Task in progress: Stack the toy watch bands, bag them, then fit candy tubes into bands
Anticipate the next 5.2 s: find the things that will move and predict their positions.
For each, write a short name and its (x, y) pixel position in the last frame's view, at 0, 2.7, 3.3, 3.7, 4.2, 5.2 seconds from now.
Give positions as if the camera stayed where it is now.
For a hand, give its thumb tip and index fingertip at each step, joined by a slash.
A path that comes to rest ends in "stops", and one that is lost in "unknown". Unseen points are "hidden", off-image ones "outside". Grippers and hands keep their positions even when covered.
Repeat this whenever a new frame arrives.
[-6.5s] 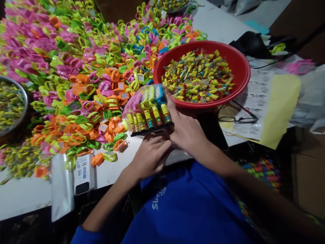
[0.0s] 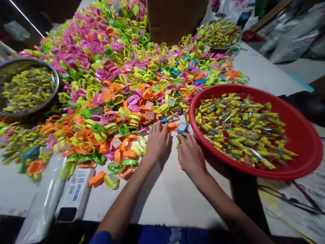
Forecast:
orange toy watch band: (181, 165) (200, 189) stops
orange toy watch band: hidden hidden (170, 162) (154, 182) (155, 183) (156, 178)
orange toy watch band: hidden hidden (181, 161) (166, 186) (166, 190) (165, 186)
blue watch band with candy tube: (182, 127) (200, 151) stops
green watch band with candy tube: (182, 140) (193, 159) stops
left hand: (169, 133)/(168, 125) (193, 135)/(189, 128) (173, 172)/(181, 167) (164, 198)/(166, 190) (167, 198)/(168, 194) (164, 198)/(167, 191)
right hand: (180, 144)/(176, 136) (218, 146)/(218, 147) (206, 138)/(208, 140) (232, 126)/(225, 119) unknown

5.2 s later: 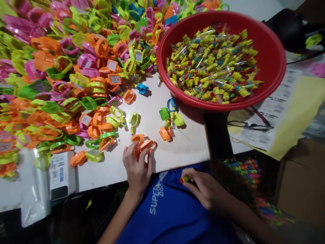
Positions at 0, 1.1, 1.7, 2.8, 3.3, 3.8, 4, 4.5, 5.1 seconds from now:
bunch of red-capped candy tubes: (186, 180) (228, 88) hidden hidden hidden hidden hidden hidden (192, 142)
orange toy watch band: (165, 134) (165, 134) (165, 134) (165, 134) (165, 134) (165, 134) (165, 134) (165, 134) (161, 124)
orange toy watch band: (138, 142) (139, 132) stops
left hand: (148, 155)/(149, 149) (166, 139)/(169, 131) (179, 163)/(187, 156) (179, 162)/(186, 155) (179, 163)/(186, 157) (179, 163)/(186, 157) (179, 163)/(186, 156) (167, 141)/(166, 134) (163, 131)/(159, 126)
right hand: (185, 178)/(179, 179) (213, 90)/(220, 93) (186, 87)/(193, 86) (181, 80)/(192, 86) (205, 76)/(200, 73) (206, 76)/(197, 75) (204, 78)/(197, 77) unknown

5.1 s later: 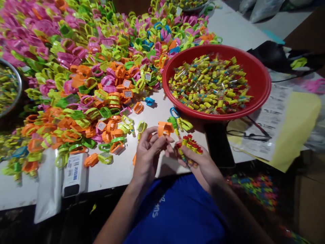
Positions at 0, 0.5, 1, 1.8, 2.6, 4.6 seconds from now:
bunch of red-capped candy tubes: (190, 146) (191, 150) (190, 148) (190, 144) (184, 152) (193, 137)
orange toy watch band: (165, 129) (163, 142) (163, 144) (163, 131) (166, 116) (166, 116)
orange toy watch band: (146, 138) (146, 138) (146, 138) (148, 132) (157, 141) (164, 132)
left hand: (166, 134)/(163, 131) (156, 145)/(158, 150) (158, 144)/(156, 152) (153, 136)/(150, 133) (150, 139)/(153, 145) (153, 157)/(151, 149)
right hand: (179, 145)/(177, 145) (177, 151)/(173, 147) (175, 151)/(177, 147) (177, 141)/(177, 136) (171, 151)/(167, 150) (187, 132)/(186, 126)

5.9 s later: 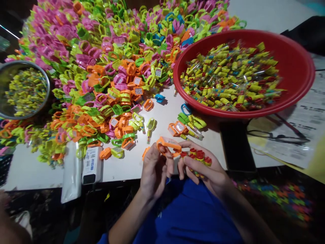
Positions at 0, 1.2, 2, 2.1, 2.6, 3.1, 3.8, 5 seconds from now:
bunch of red-capped candy tubes: (198, 158) (203, 139) (194, 155) (196, 154) (205, 155) (201, 156) hidden (192, 159)
orange toy watch band: (169, 146) (177, 128) (176, 127) (176, 127) (176, 127) (176, 127) (176, 127) hidden
orange toy watch band: (146, 153) (148, 153) (170, 144) (170, 145) (174, 151) (173, 151) hidden (186, 112)
lime watch band with candy tube: (151, 126) (151, 126) (151, 126) (151, 126) (151, 126) (151, 126) (150, 124) (169, 122)
left hand: (160, 147)/(164, 152) (155, 148)/(153, 140) (171, 151)/(170, 138) (170, 150)/(171, 141) (170, 157)/(177, 155) (170, 158)/(178, 154) (154, 133)/(151, 122) (178, 90)/(181, 85)
right hand: (183, 156)/(176, 147) (189, 133)/(189, 135) (176, 153)/(174, 147) (179, 152)/(177, 145) (187, 153)/(179, 149) (181, 157)/(180, 154) unknown

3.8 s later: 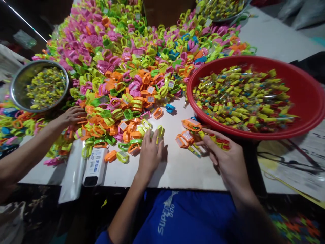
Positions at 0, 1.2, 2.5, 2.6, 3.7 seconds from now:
bunch of red-capped candy tubes: hidden (200, 174) (209, 177) (217, 177) (215, 170)
orange toy watch band: (158, 113) (158, 113) (170, 151) (178, 157) (177, 157)
lime watch band with candy tube: (160, 133) (180, 133) stops
left hand: (162, 141)/(160, 131) (189, 103)/(192, 98) (174, 161)/(169, 142) (177, 167)/(181, 152) (179, 165)/(190, 151)

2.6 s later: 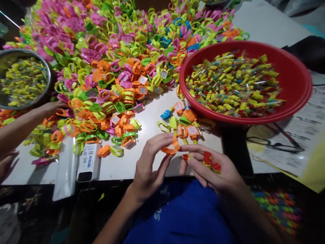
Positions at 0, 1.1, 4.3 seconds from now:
bunch of red-capped candy tubes: (208, 161) (206, 155) hidden
orange toy watch band: (171, 146) (171, 148) (188, 114)
left hand: (170, 155)/(172, 139) (172, 154)/(182, 139) unknown
right hand: (183, 156)/(176, 149) (186, 150)/(180, 141) unknown

